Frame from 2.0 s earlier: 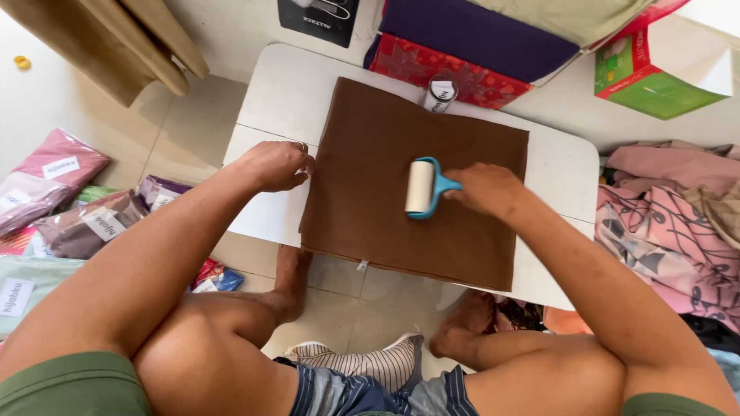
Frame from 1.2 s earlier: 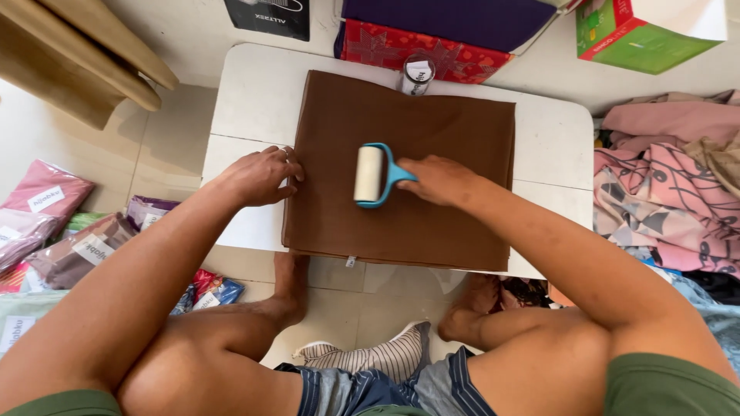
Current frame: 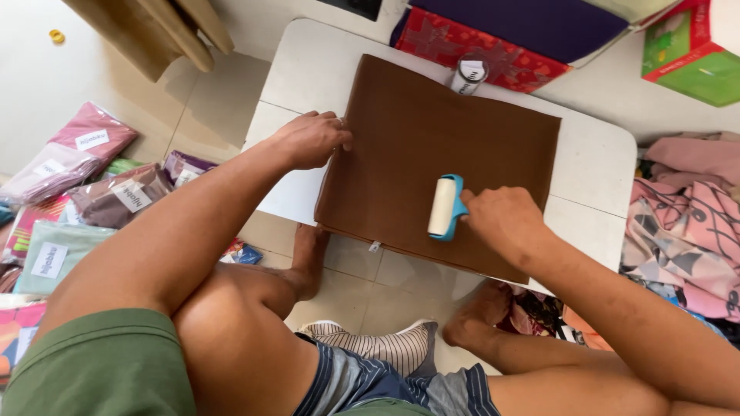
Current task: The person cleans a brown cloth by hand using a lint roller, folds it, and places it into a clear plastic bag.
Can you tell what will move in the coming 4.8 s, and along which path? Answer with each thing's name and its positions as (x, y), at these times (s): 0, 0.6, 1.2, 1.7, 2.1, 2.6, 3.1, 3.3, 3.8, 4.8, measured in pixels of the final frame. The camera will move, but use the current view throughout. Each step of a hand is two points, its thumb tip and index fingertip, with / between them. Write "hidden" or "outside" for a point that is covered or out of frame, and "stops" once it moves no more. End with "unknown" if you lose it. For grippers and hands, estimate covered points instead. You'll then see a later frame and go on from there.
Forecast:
blue lint roller: (451, 208) (349, 178) (503, 226) (506, 236) (550, 257) (452, 237) (331, 205) (372, 215) (544, 261) outside
left hand: (330, 143)/(344, 149) (332, 143)/(338, 141) (330, 190)/(347, 159) (327, 203)/(348, 163) (326, 196)/(348, 163) (341, 158)/(348, 157) (335, 161)/(346, 158) (332, 165)/(347, 154) (327, 164)/(335, 140) (372, 81)/(374, 78)
right hand: (473, 213)/(475, 207) (371, 192)/(379, 181) (522, 233)/(533, 243) (525, 242)/(532, 244) (567, 258)/(577, 260) (466, 243)/(476, 236) (342, 212)/(359, 213) (382, 224)/(400, 228) (564, 273)/(583, 285) outside

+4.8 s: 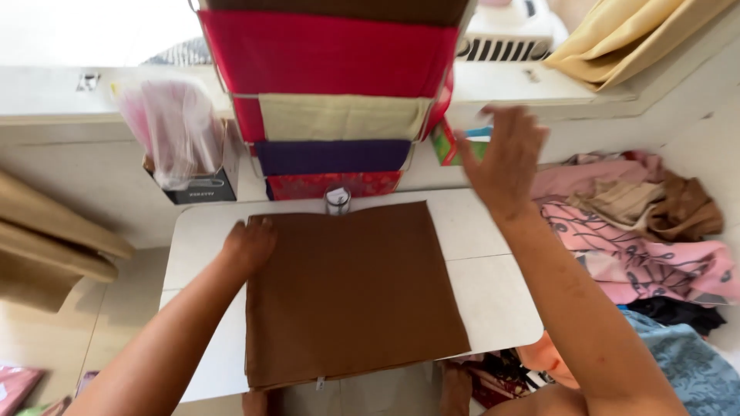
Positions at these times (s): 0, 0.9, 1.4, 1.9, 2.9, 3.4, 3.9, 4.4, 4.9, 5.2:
brown cloth: (349, 289) (353, 303) (355, 308) (353, 262) (348, 303) (342, 304) (346, 288) (345, 295) stops
left hand: (264, 237)/(266, 233) (279, 244)/(283, 234) (256, 290)/(249, 290) (231, 301)/(232, 292) (273, 338)/(273, 320) (280, 302)/(275, 262) (283, 281)/(276, 245) (285, 308)/(271, 255) (265, 340)/(260, 265) (247, 290)/(241, 251)
right hand: (447, 131)/(485, 108) (422, 228)/(419, 220) (480, 264)/(478, 258) (520, 264)/(507, 249) (423, 318)/(426, 304) (404, 285)/(405, 250) (404, 263)/(404, 231) (416, 283)/(415, 242) (433, 319)/(417, 255) (461, 159)/(490, 129)

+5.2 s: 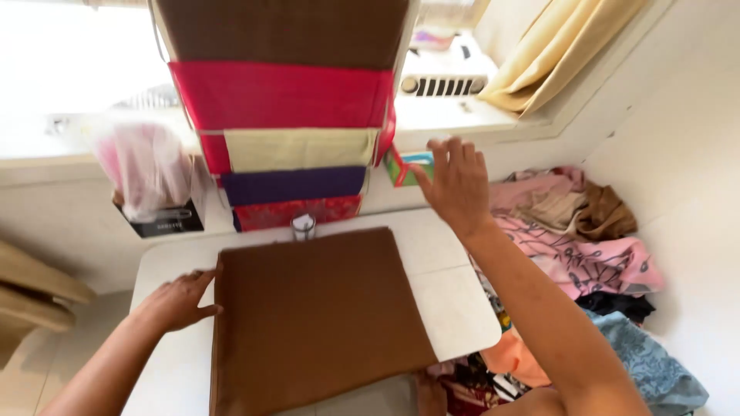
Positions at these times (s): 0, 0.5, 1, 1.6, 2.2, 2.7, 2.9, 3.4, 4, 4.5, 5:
blue lint roller: (419, 158) (419, 124) (403, 297) (380, 247) (385, 236) (297, 266) (261, 267) (259, 263) (226, 264) (335, 252) (382, 258)
left hand: (221, 307)/(215, 270) (237, 334)/(240, 324) (246, 353)/(249, 321) (238, 345)/(239, 312) (238, 339)/(236, 301) (233, 344)/(226, 304) (231, 346)/(224, 306) (231, 341)/(223, 314) (229, 346)/(224, 318) (233, 342)/(228, 320) (231, 331)/(225, 314)
right hand: (409, 166)/(431, 140) (441, 146)/(448, 120) (421, 297)/(422, 286) (395, 254)/(403, 251) (406, 239)/(396, 227) (317, 262)/(304, 255) (276, 260)/(263, 256) (271, 253)/(259, 247) (247, 258)/(232, 252) (353, 250)/(340, 241) (402, 257)/(388, 248)

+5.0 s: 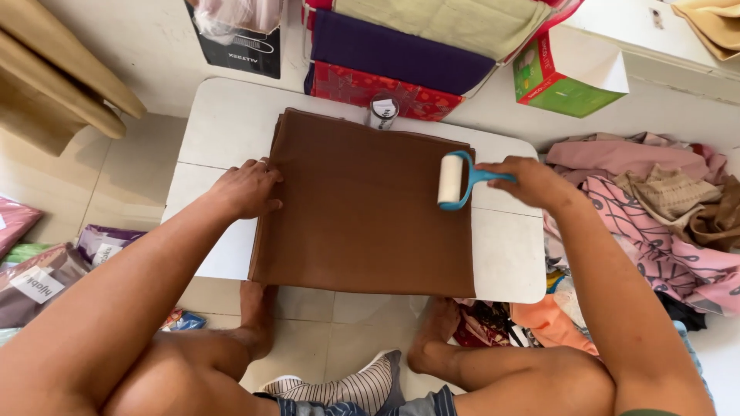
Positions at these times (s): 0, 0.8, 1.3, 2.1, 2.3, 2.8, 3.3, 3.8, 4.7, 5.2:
blue lint roller: (464, 179) (290, 169) (370, 185) (453, 227) (411, 223) (279, 201) (363, 216) (492, 230) (282, 225) (354, 235)
left hand: (280, 204)/(275, 184) (265, 193)/(264, 167) (279, 212)/(285, 178) (266, 203)/(268, 158) (264, 195)/(265, 156) (258, 197)/(265, 156) (274, 222)/(287, 189) (258, 227)/(277, 179) (255, 204)/(266, 174) (277, 243)/(288, 206)
right hand: (489, 186)/(476, 169) (316, 173)/(301, 159) (395, 194)/(379, 177) (479, 232)/(465, 217) (434, 228)/(422, 214) (302, 205)/(292, 191) (390, 228)/(374, 211) (521, 234)/(503, 220) (308, 237)/(296, 217) (379, 252)/(365, 229)

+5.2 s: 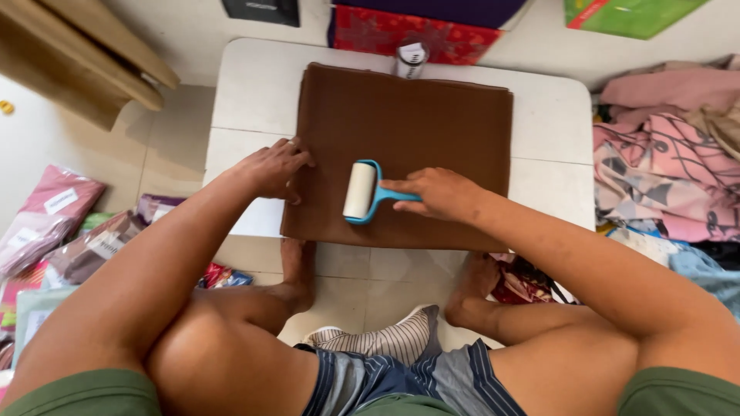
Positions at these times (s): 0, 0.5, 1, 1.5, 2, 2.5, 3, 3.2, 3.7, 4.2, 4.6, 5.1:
blue lint roller: (371, 192) (525, 221) (413, 227) (295, 218) (450, 220) (512, 225) (465, 220) (517, 222) outside (666, 5) stops
left hand: (296, 203)/(306, 166) (291, 198)/(298, 158) (304, 167)/(307, 139) (300, 169)/(302, 146) (287, 196)/(294, 160) (295, 199)/(303, 163) (297, 201)/(302, 167) (296, 196)/(301, 164) (296, 185)/(303, 169) (307, 256)/(332, 207) (309, 242)/(322, 224) (301, 240)/(307, 236)
right hand: (397, 208)/(382, 187) (556, 230)/(543, 213) (432, 236)/(423, 222) (311, 223)/(302, 210) (472, 224)/(459, 212) (540, 231)/(527, 216) (490, 224)/(478, 211) (543, 229)/(532, 215) (738, 11)/outside (594, 51)/outside (491, 261)/(479, 235) (517, 253)/(507, 250)

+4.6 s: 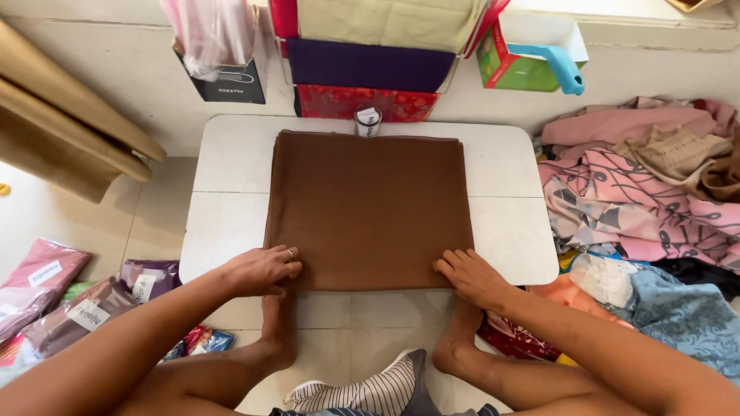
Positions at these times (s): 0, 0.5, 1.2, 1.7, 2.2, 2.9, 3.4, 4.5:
brown cloth: (369, 211) (369, 211) (361, 237) (357, 234) (359, 220) (358, 209) stops
blue lint roller: (549, 60) (549, 60) (549, 60) (549, 60) (549, 60) (527, 36) (492, 101) (449, 212)
left hand: (280, 291)/(292, 272) (269, 289)/(275, 285) (255, 207)/(259, 203) (283, 266)/(289, 213) (283, 258)/(285, 188) (274, 175)/(277, 151) (294, 187)/(291, 153) (318, 226)/(311, 194)
right hand: (458, 290)/(441, 266) (475, 279)/(466, 277) (457, 199)/(451, 196) (403, 255)/(399, 199) (409, 247)/(406, 194) (534, 39)/outside (523, 119)/(536, 107) (452, 228)/(459, 216)

